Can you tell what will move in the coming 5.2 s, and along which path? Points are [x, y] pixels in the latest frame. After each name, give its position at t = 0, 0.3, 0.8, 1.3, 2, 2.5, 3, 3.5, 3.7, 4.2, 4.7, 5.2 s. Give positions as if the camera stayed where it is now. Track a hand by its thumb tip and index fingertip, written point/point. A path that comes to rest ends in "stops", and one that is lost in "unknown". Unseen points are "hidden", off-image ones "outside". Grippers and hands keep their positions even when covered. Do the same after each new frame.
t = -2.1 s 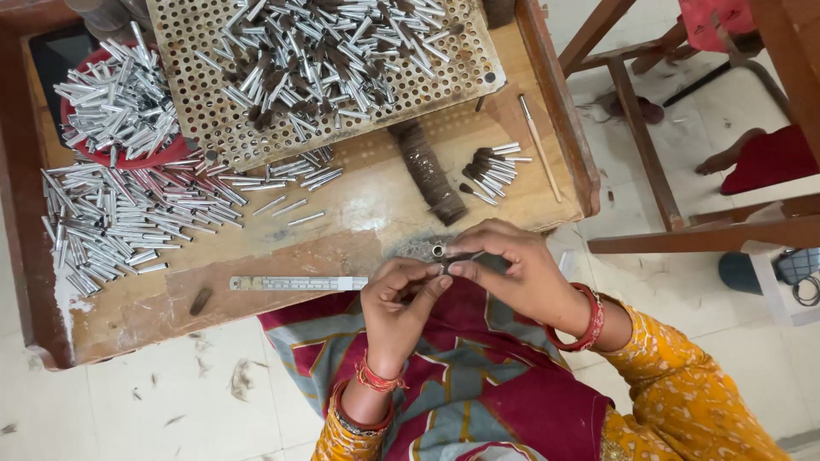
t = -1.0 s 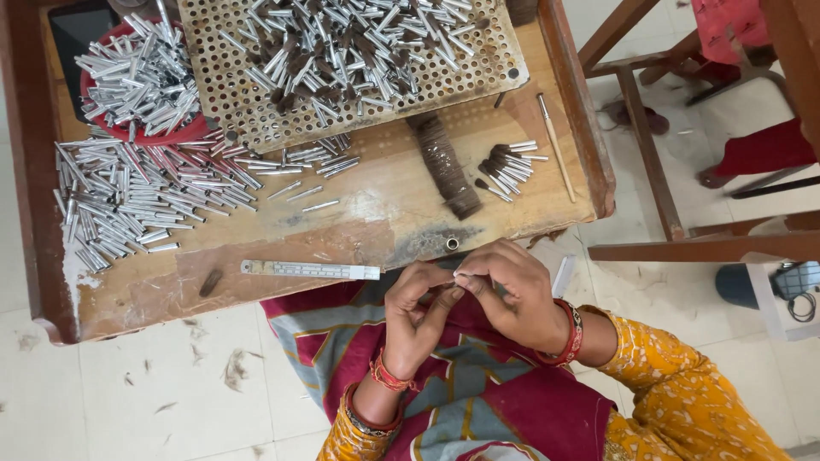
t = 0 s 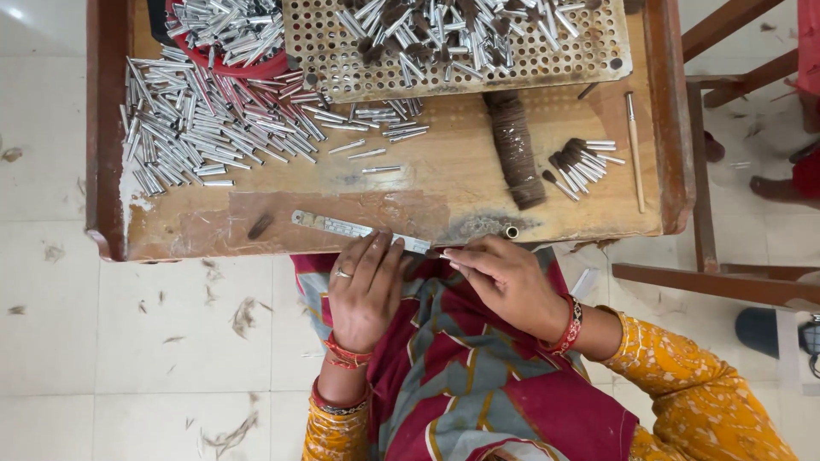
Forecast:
steel ruler: [360, 232] [360, 228] [360, 227] [377, 228] stops
silver ferrule with brown bristles: [442, 254] [439, 248] [441, 248] [453, 269] [517, 274] hidden hidden hidden hidden hidden hidden hidden
tuft of brown bristles: hidden hidden hidden hidden hidden hidden hidden hidden hidden [530, 225] [528, 244] [520, 275]
left hand: [403, 258]/[396, 240] [398, 253]/[394, 232] [400, 254]/[396, 233] [448, 281]/[444, 269] [515, 286]/[508, 278] [521, 195]/[529, 185] [522, 196]/[530, 186] [522, 204]/[524, 186] [523, 205]/[523, 189] [534, 192]/[525, 175] [482, 240]/[472, 231] [513, 273]/[512, 271]
right hand: [459, 268]/[449, 254] [455, 266]/[439, 249] [453, 267]/[436, 251] [471, 283]/[469, 275] [526, 270]/[532, 269] [585, 226]/[568, 210] [559, 229]/[542, 212] [544, 229]/[540, 215] [543, 229]/[541, 216] [542, 240]/[543, 224] [546, 259]/[538, 241] [535, 287]/[537, 270]

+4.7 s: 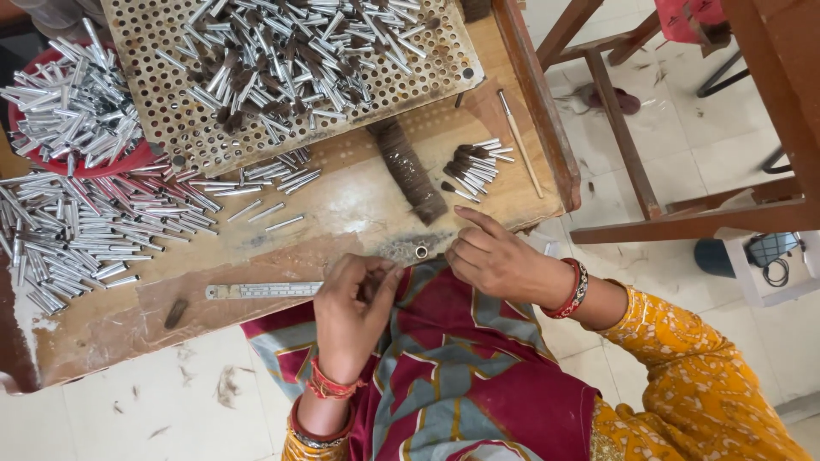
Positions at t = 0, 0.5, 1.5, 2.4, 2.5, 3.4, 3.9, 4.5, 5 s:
small brass cup mould: [422, 251] [422, 251] [431, 257] [432, 267] [431, 269] [426, 257] [421, 253] stops
tuft of brown bristles: [447, 260] [442, 295] [446, 255] [433, 262] [433, 264] [446, 258] [442, 257] [443, 260] [449, 252]
silver metal tube: [284, 223] [284, 223] [284, 223] [284, 223] [284, 223] [284, 223] [298, 221] [282, 202] [282, 202]
left hand: [396, 271]/[384, 265] [437, 294]/[437, 292] [424, 266]/[421, 250] [426, 279]/[409, 245] [427, 280]/[405, 244] [282, 235]/[273, 223] [286, 237]/[283, 228] [427, 270]/[404, 252] [420, 260]/[409, 251]
right hand: [467, 270]/[456, 255] [457, 304]/[452, 288] [451, 258]/[446, 250] [448, 284]/[436, 256] [446, 290]/[431, 257] [432, 265]/[427, 247] [429, 263]/[421, 245] [434, 266]/[420, 245] [434, 272]/[421, 241]

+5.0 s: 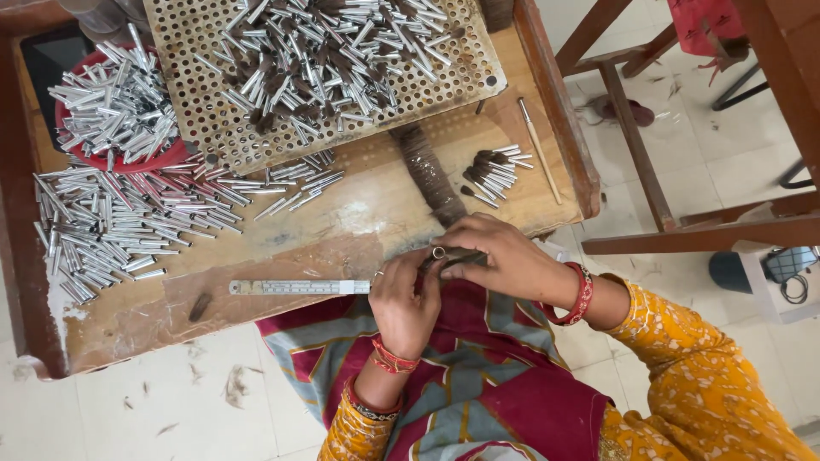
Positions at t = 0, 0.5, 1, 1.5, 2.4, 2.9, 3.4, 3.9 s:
tuft of brown bristles: [464, 256] [461, 251] [442, 278] [448, 291] [447, 305] [471, 293] [471, 285] [454, 287]
left hand: [435, 263]/[425, 254] [432, 264]/[426, 253] [439, 291]/[453, 287] [447, 297]/[452, 296] [439, 310]/[446, 301] [303, 221]/[297, 212] [276, 194]/[274, 183] [391, 276]/[390, 267]
right hand: [449, 275]/[437, 244] [442, 258]/[434, 246] [464, 287]/[455, 280] [465, 295]/[456, 288] [468, 317]/[454, 303] [487, 297]/[473, 285] [489, 289]/[472, 279] [467, 290]/[461, 281]

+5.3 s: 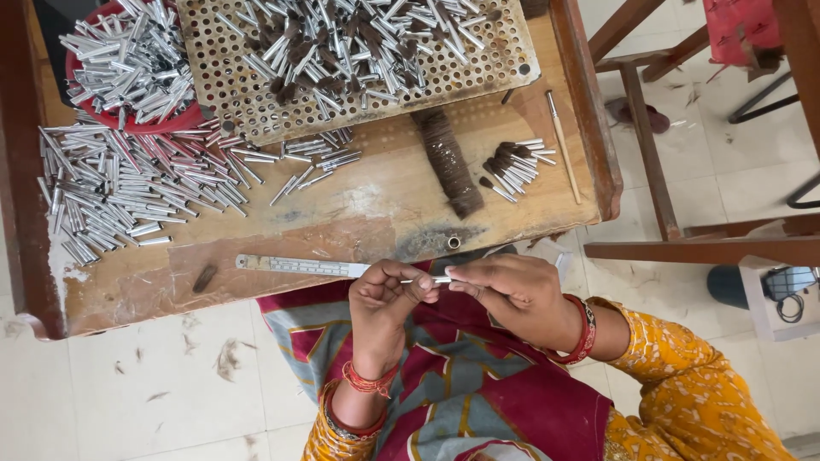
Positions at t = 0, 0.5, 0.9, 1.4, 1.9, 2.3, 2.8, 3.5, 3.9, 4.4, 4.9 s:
silver metal ferrule: [429, 280] [431, 289] [429, 285] [436, 290] [434, 287] [451, 294] [492, 303] [502, 310] [538, 339] [507, 336] [503, 343]
left hand: [425, 280]/[417, 276] [429, 288]/[425, 283] [430, 290]/[422, 280] [432, 290]/[429, 283] [428, 289]/[422, 282] [447, 298]/[446, 287] [477, 303]/[477, 299] [481, 316]/[488, 302] [516, 348]/[527, 328] [510, 330]/[508, 331] [501, 351]/[497, 343]
right hand: [463, 288]/[454, 271] [463, 302]/[448, 279] [471, 308]/[460, 265] [476, 300]/[464, 285] [455, 316]/[450, 276] [467, 302]/[466, 289] [508, 298]/[513, 295] [506, 304]/[509, 302] [549, 334]/[553, 327] [519, 346]/[517, 326] [564, 355]/[557, 353]

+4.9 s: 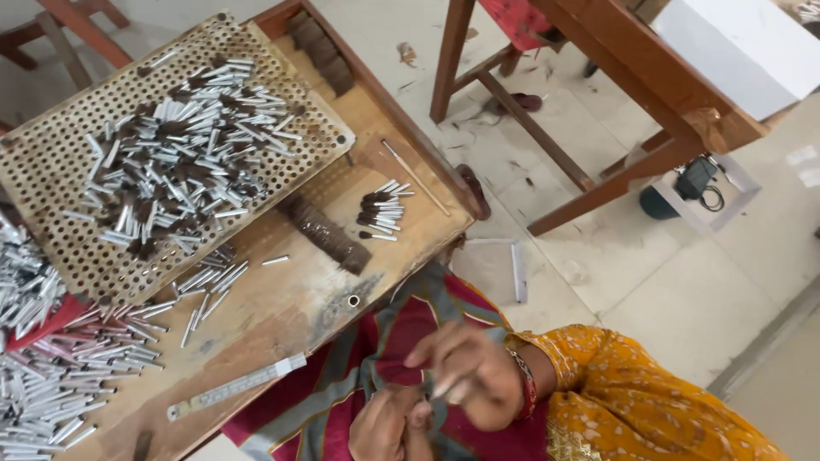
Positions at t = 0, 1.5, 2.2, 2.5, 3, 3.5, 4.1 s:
silver metal ferrule: [427, 388] [313, 341] [332, 338] [344, 335] [348, 327] [365, 328] [371, 331]
wooden stick with metal tip: [415, 177] [404, 159] [401, 336] [402, 335] [433, 208] [423, 183] [423, 183]
left hand: [425, 396]/[422, 390] [315, 347]/[308, 340] [329, 343]/[328, 330] [345, 340]/[340, 333] [353, 342]/[347, 331] [380, 342]/[373, 334] [385, 346]/[375, 336]
right hand: [454, 383]/[450, 383] [423, 178]/[413, 156] [403, 340]/[371, 335] [401, 338]/[373, 332] [448, 221]/[427, 195] [375, 330]/[369, 326] [373, 333]/[374, 331]

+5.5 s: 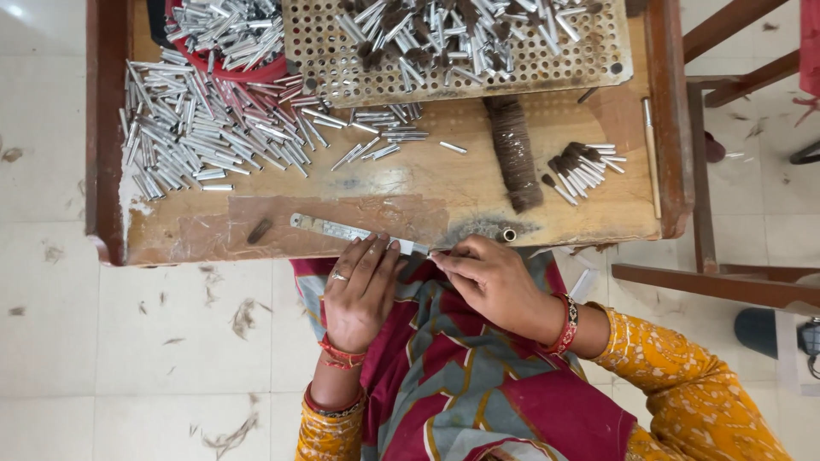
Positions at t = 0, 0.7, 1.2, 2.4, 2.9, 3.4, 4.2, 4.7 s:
tuft of brown bristles: hidden hidden hidden [516, 234] [514, 254] [525, 287] [524, 244] [517, 244]
left hand: [399, 263]/[394, 243] [520, 199]/[525, 187] [522, 200]/[525, 187] [510, 201]/[502, 184] [499, 270]/[492, 253] [505, 283]/[505, 283] [497, 249]/[504, 227] [497, 253]/[507, 235]
right hand: [444, 271]/[433, 259] [563, 240]/[540, 225] [550, 235]/[536, 223] [531, 251]/[525, 233] [539, 275]/[532, 258] [526, 302]/[527, 268] [528, 245]/[522, 239] [520, 257]/[516, 232]

